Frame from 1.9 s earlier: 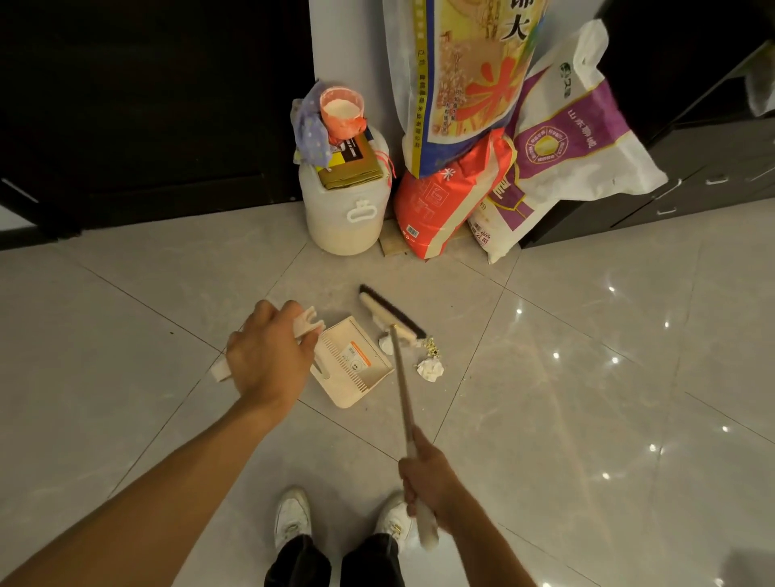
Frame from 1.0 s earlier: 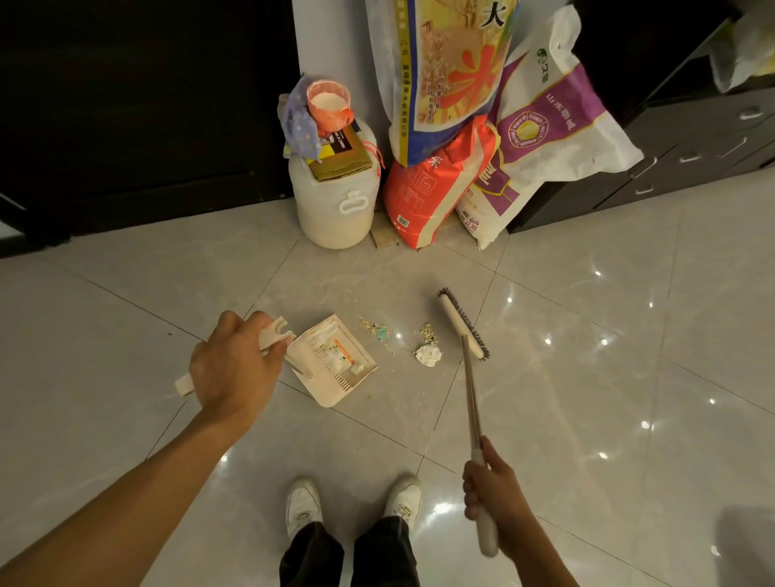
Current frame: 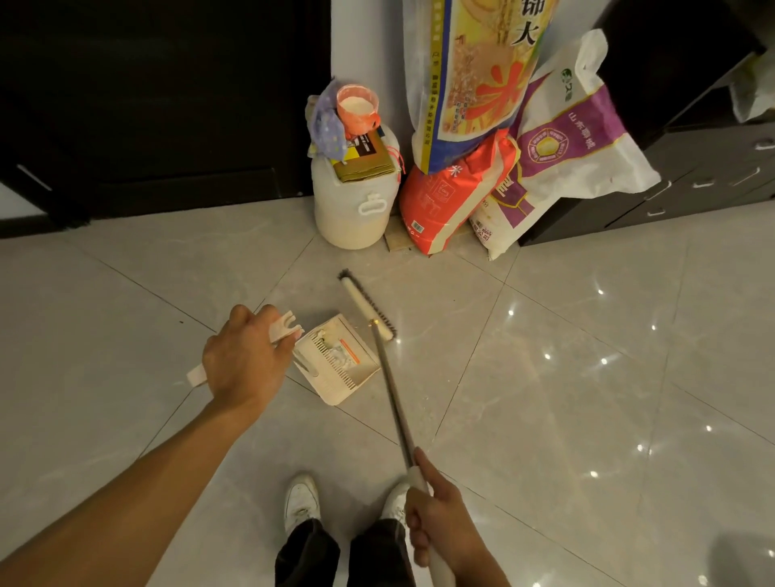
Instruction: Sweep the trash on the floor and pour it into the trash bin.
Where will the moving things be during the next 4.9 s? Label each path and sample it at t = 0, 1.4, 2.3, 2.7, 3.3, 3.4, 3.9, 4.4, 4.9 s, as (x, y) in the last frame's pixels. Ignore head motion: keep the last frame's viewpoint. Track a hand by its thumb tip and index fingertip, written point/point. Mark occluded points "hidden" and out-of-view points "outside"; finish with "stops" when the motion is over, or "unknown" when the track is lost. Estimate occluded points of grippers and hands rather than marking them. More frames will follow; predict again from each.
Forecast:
long-handled broom with dark bristles: (390, 378) (373, 344) (295, 359) (373, 320) (319, 338) (308, 344) (430, 306) (427, 294) (463, 289)
cream long-handled dustpan: (327, 361) (266, 351) (230, 333) (242, 315) (262, 306) (262, 307) (329, 274) (380, 258) (380, 260)
left hand: (294, 334)/(275, 327) (211, 328)/(186, 329) (186, 306)/(162, 306) (204, 296)/(181, 292) (238, 268)/(219, 258) (236, 271)/(217, 263) (299, 260)/(282, 249) (354, 212)/(339, 203) (353, 222)/(336, 208)
right hand: (410, 505)/(411, 448) (386, 441)/(392, 394) (342, 463)/(335, 417) (375, 396)/(386, 361) (338, 412)/(337, 389) (347, 428)/(342, 397) (431, 387)/(439, 359) (434, 360)/(435, 332) (481, 377)/(480, 346)

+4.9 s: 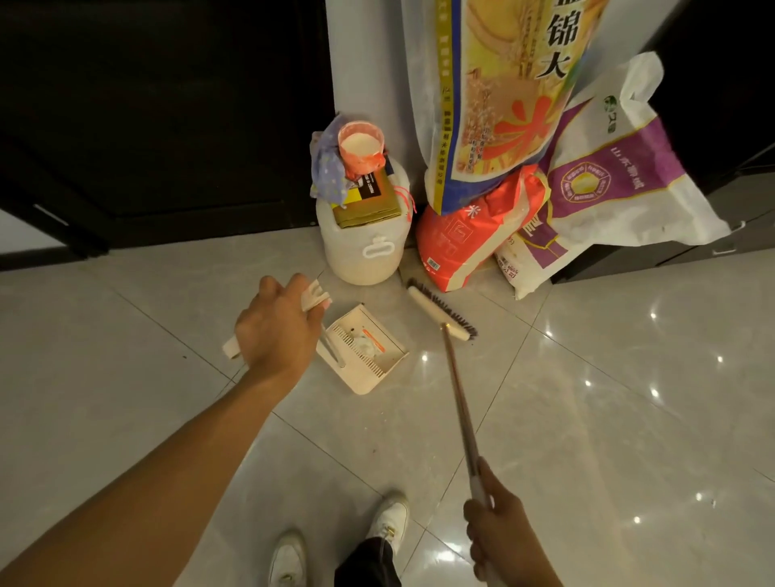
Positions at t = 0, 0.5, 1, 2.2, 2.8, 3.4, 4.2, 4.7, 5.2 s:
long-handled broom with dark bristles: (458, 381) (379, 390) (401, 383) (540, 413) (438, 433) (496, 562) (432, 569) (337, 568) (344, 523)
cream long-handled dustpan: (352, 351) (342, 361) (285, 381) (395, 384) (406, 387) (294, 460) (237, 519) (187, 530) (154, 521)
left hand: (322, 306)/(303, 289) (316, 311)/(301, 294) (242, 328)/(221, 320) (382, 339)/(373, 324) (385, 335)/(375, 318) (233, 421)/(217, 405) (143, 485)/(120, 476) (94, 515)/(68, 509) (69, 528)/(42, 524)
right hand: (469, 510)/(474, 458) (404, 486)/(396, 439) (411, 478)/(418, 428) (530, 493)/(531, 462) (468, 533)/(466, 496) outside outside outside outside

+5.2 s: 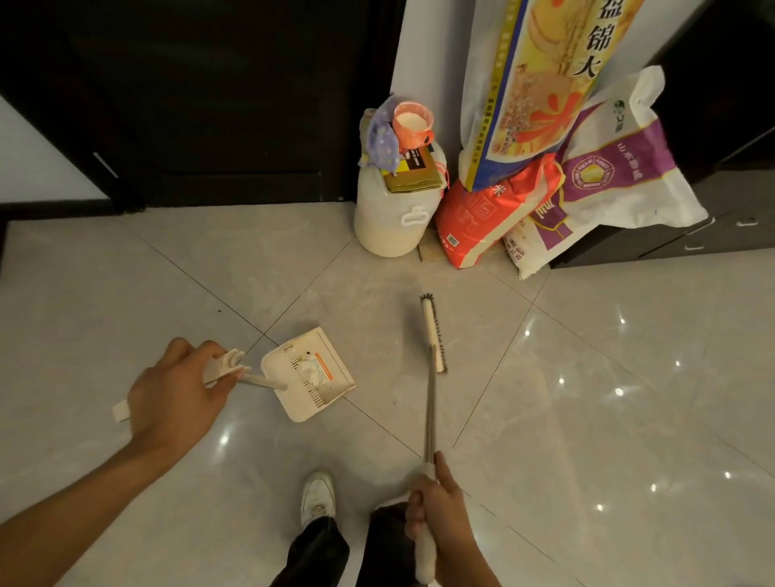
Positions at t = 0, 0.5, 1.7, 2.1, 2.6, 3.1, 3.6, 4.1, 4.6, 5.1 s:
long-handled broom with dark bristles: (431, 397) (390, 393) (390, 426) (399, 408) (419, 435) (398, 401) (501, 366) (593, 295) (585, 301) (558, 258)
cream long-handled dustpan: (298, 376) (309, 372) (336, 391) (342, 388) (341, 391) (351, 382) (428, 339) (528, 266) (542, 254) (530, 249)
left hand: (239, 373)/(220, 368) (279, 339)/(265, 325) (305, 367)/(293, 356) (301, 366)/(288, 353) (307, 376)/(298, 361) (319, 365)/(307, 350) (392, 307)/(380, 297) (492, 250)/(484, 238) (508, 227)/(497, 220) (492, 230)/(483, 219)
right hand: (417, 493)/(433, 451) (386, 482)/(392, 432) (387, 535)/(391, 475) (416, 522)/(415, 471) (405, 550)/(421, 493) (409, 506)/(415, 459) (492, 455)/(506, 420) (580, 348)/(582, 334) (603, 364)/(594, 346) (551, 302)/(549, 291)

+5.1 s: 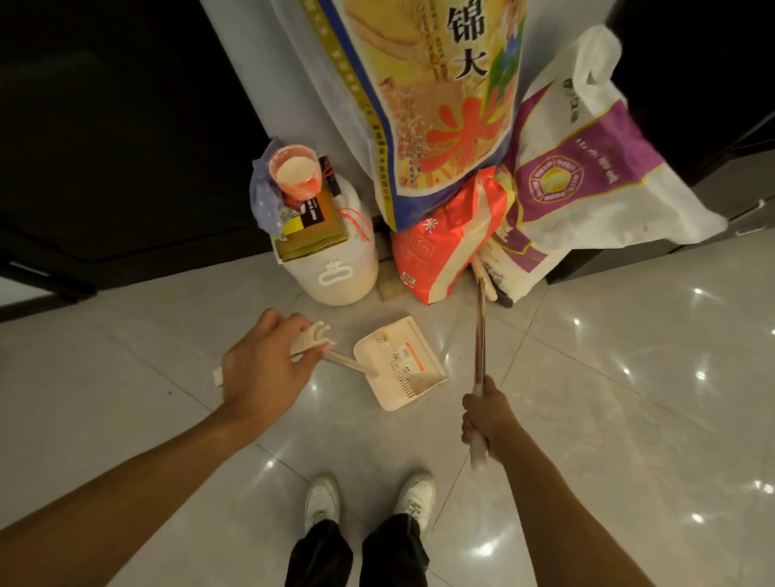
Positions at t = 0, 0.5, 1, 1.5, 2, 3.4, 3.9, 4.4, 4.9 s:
long-handled broom with dark bristles: (481, 333) (469, 425) (499, 391) (397, 421) (337, 401) (252, 560) (219, 477) (68, 482) (87, 412)
cream long-handled dustpan: (389, 366) (387, 377) (366, 380) (307, 392) (198, 423) (78, 586) outside outside outside
left hand: (325, 350)/(309, 337) (341, 343)/(328, 328) (312, 361)/(295, 349) (255, 386)/(238, 374) (143, 428)/(130, 415) outside outside outside outside
right hand: (469, 405)/(475, 380) (470, 568)/(485, 506) (481, 486)/(494, 449) (415, 547)/(410, 490) (325, 505)/(344, 446) outside (203, 580)/(228, 525) outside/(91, 545) (75, 492)/(110, 446)

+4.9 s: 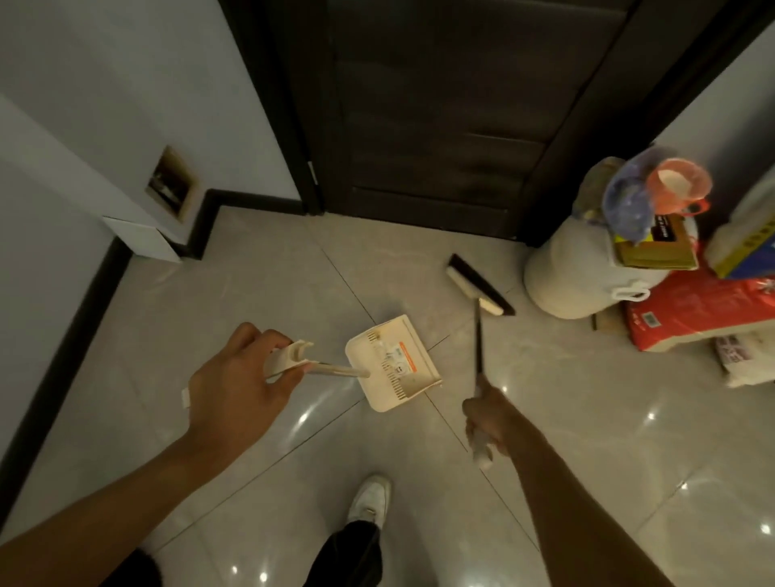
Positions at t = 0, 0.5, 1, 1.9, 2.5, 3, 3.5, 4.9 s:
long-handled broom with dark bristles: (478, 339) (476, 427) (566, 467) (553, 536) (332, 447) (385, 375) (322, 417) (149, 489)
cream long-handled dustpan: (381, 367) (410, 416) (418, 476) (361, 559) (225, 507) (183, 454) (171, 446) (83, 470)
left hand: (306, 372)/(289, 358) (334, 415)/(318, 402) (320, 466)/(298, 465) (249, 569)/(218, 573) (118, 530)/(88, 530) (116, 451)/(91, 448) (111, 413)/(85, 416) (23, 441)/outside
right hand: (470, 409)/(479, 378) (493, 571)/(491, 508) (544, 573)/(559, 511) outside (324, 579)/(350, 511) (377, 458)/(388, 426) (279, 468)/(296, 429) outside/(199, 562)

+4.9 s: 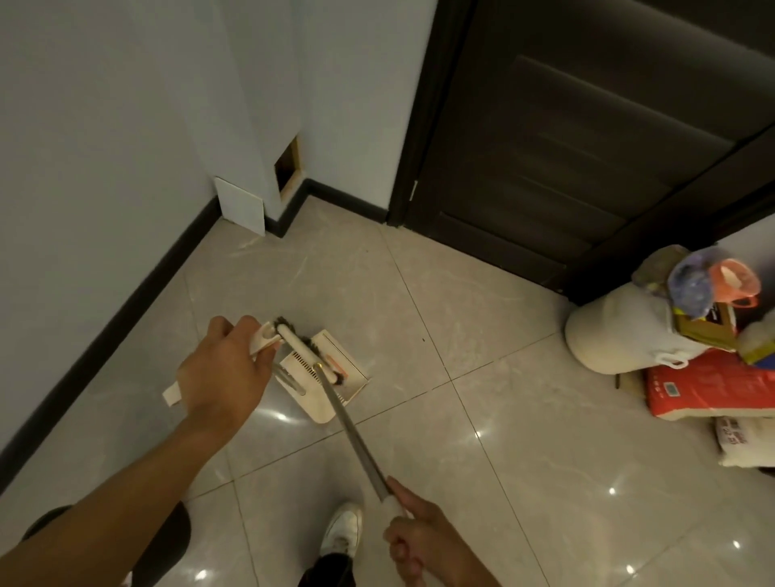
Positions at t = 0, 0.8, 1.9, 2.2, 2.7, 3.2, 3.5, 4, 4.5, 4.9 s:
long-handled broom with dark bristles: (343, 414) (444, 433) outside outside outside outside outside outside outside outside
cream long-handled dustpan: (312, 382) (374, 389) outside outside outside outside outside outside outside outside
left hand: (274, 347)/(255, 341) (344, 362)/(332, 350) outside/(481, 576) outside outside outside outside outside outside outside
right hand: (387, 540)/(379, 482) (449, 544)/(450, 482) outside outside outside outside outside outside outside outside

